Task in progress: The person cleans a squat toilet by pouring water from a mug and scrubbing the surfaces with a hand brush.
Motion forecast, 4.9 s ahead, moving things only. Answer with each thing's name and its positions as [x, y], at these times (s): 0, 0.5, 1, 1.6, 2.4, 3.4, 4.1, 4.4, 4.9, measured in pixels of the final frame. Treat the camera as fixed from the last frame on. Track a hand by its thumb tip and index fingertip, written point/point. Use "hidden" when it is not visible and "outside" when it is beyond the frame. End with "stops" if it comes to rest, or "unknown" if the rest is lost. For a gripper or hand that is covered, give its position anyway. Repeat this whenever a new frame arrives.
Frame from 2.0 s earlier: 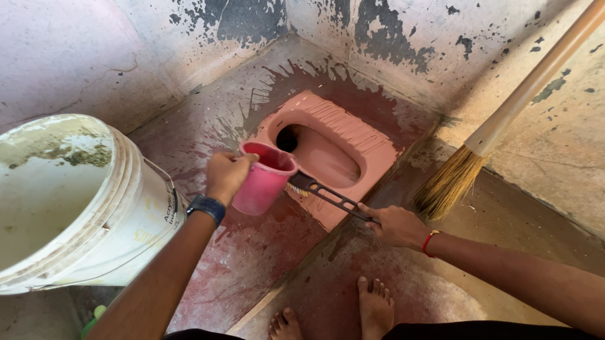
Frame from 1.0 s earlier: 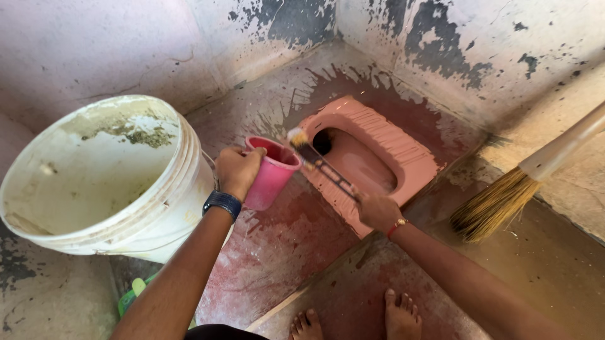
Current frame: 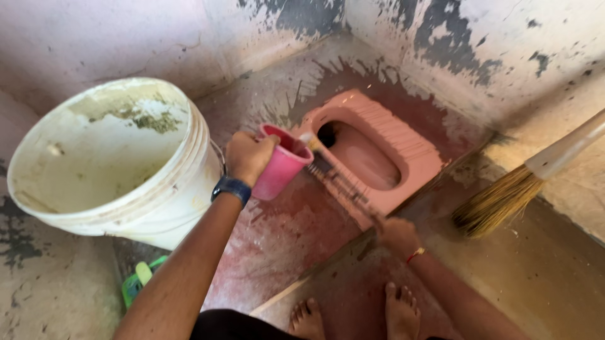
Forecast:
pink plastic mug: [281, 162] [282, 160] [284, 160] [282, 160] [286, 161] [276, 157] [308, 154] [340, 154] [321, 150]
black-handled toilet brush: [340, 181] [349, 189] [366, 190] [371, 204] [383, 198] [350, 182] [388, 157] [434, 150] [428, 148]
left hand: [274, 137]/[263, 144] [278, 134]/[263, 141] [278, 135]/[267, 144] [277, 133]/[268, 141] [281, 134]/[271, 143] [263, 131]/[258, 143] [297, 133]/[290, 145] [329, 133]/[318, 144] [308, 133]/[304, 141]
right hand: [382, 225]/[371, 203] [386, 244]/[382, 216] [406, 240]/[400, 217] [427, 259]/[413, 234] [438, 254]/[422, 228] [384, 228]/[381, 210] [439, 186]/[434, 168] [464, 196]/[466, 176] [454, 200]/[458, 177]

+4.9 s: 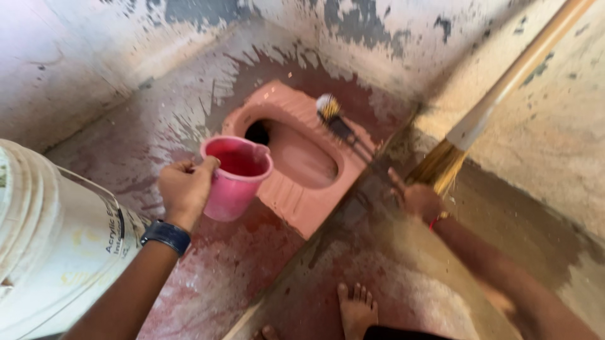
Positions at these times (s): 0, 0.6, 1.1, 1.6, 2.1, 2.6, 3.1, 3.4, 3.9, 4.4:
pink plastic mug: [233, 177] [233, 113] [217, 140] [210, 145] [208, 144] [208, 144] [217, 136] [210, 134] [214, 138] [229, 180]
black-handled toilet brush: [358, 144] [345, 123] [325, 132] [309, 126] [315, 116] [311, 128] [333, 129] [332, 129] [325, 136] [325, 131]
left hand: [212, 161]/[211, 170] [211, 92]/[211, 109] [194, 119]/[196, 129] [185, 123]/[187, 138] [182, 123]/[185, 135] [185, 122]/[186, 133] [194, 111]/[193, 123] [186, 108]/[185, 122] [188, 115]/[190, 135] [199, 162]/[209, 181]
right hand: [392, 192]/[391, 168] [373, 152]/[374, 135] [363, 165]/[362, 149] [342, 159]/[342, 143] [344, 148]/[344, 133] [343, 161]/[342, 144] [360, 161]/[361, 145] [363, 162]/[363, 144] [360, 170]/[359, 152] [364, 167]/[363, 147]

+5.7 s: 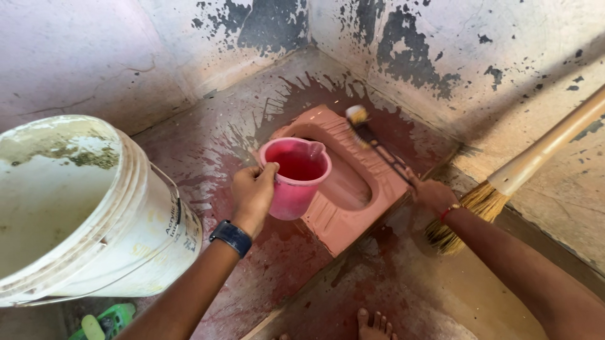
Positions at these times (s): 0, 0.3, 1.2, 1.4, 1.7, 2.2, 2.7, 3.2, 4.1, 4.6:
pink plastic mug: [294, 177] [295, 179] [294, 181] [294, 182] [293, 183] [291, 183] [289, 185] [287, 185] [291, 185] [279, 188]
black-handled toilet brush: [383, 152] [379, 155] [385, 157] [385, 155] [371, 160] [379, 140] [361, 140] [356, 139] [351, 126] [347, 132]
left hand: [272, 164]/[278, 181] [274, 166]/[278, 184] [274, 168]/[279, 186] [275, 170]/[278, 187] [273, 169]/[275, 189] [270, 172]/[271, 192] [269, 172]/[271, 192] [267, 173]/[270, 192] [270, 173]/[275, 189] [258, 179]/[262, 199]
right hand: [409, 186]/[411, 169] [407, 190]/[408, 171] [418, 195]/[416, 176] [416, 193]/[416, 174] [408, 197]/[405, 178] [406, 173]/[407, 155] [392, 172]/[392, 157] [387, 173]/[385, 156] [378, 161]/[375, 144] [373, 169]/[371, 155]

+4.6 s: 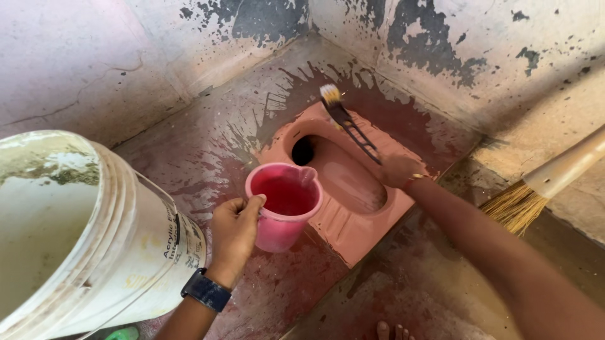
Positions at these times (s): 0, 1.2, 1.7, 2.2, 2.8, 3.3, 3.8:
pink plastic mug: [283, 205] [281, 220] [294, 213] [292, 214] [280, 225] [288, 221] [292, 220]
black-handled toilet brush: [354, 130] [387, 145] [361, 149] [377, 141] [386, 167] [350, 153] [382, 163]
left hand: [259, 196]/[264, 218] [255, 198]/[262, 220] [268, 194]/[273, 216] [266, 198]/[270, 219] [256, 207]/[258, 230] [265, 210]/[260, 231] [269, 201]/[269, 223]
right hand: [383, 170]/[380, 155] [412, 178]/[413, 158] [392, 179]/[390, 158] [400, 172]/[405, 166] [448, 205]/[431, 182] [380, 174]/[384, 168] [438, 199]/[426, 176]

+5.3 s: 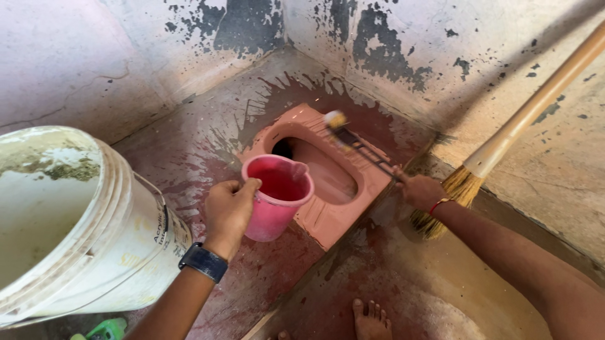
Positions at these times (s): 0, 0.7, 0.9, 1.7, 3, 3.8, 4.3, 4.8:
pink plastic mug: [276, 195] [272, 196] [272, 195] [273, 195] [276, 195] [270, 197] [263, 195] [264, 200]
black-handled toilet brush: [365, 151] [369, 164] [382, 163] [400, 177] [364, 181] [353, 183] [342, 177] [334, 181]
left hand: [255, 181]/[257, 199] [251, 180]/[251, 202] [251, 178]/[252, 199] [252, 177]/[252, 199] [257, 178]/[256, 200] [250, 182]/[247, 205] [242, 178]/[244, 200] [243, 181]/[245, 202]
right hand: [398, 183]/[397, 167] [414, 205]/[409, 184] [415, 208]/[414, 187] [439, 225]/[436, 202] [408, 211]/[402, 191] [393, 211]/[384, 194] [361, 210]/[367, 196] [358, 203]/[359, 202]

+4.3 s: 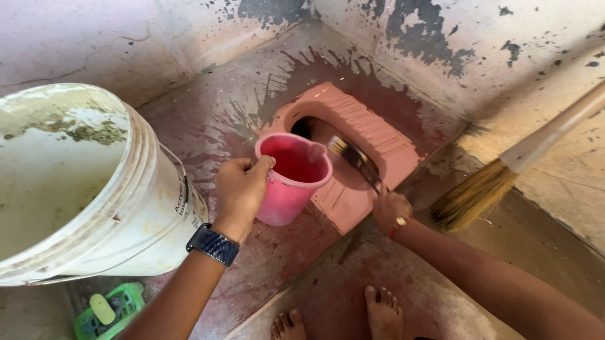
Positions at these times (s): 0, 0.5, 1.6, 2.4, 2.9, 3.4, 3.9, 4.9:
black-handled toilet brush: [361, 165] [353, 168] [380, 189] [376, 185] [344, 172] [353, 157] [373, 175] [380, 187]
right hand: [378, 200]/[385, 187] [377, 193]/[377, 192] [420, 202]/[413, 196] [419, 202]/[413, 197] [376, 196]/[368, 185] [383, 193]/[376, 169] [407, 217]/[402, 194] [416, 218]/[414, 205]

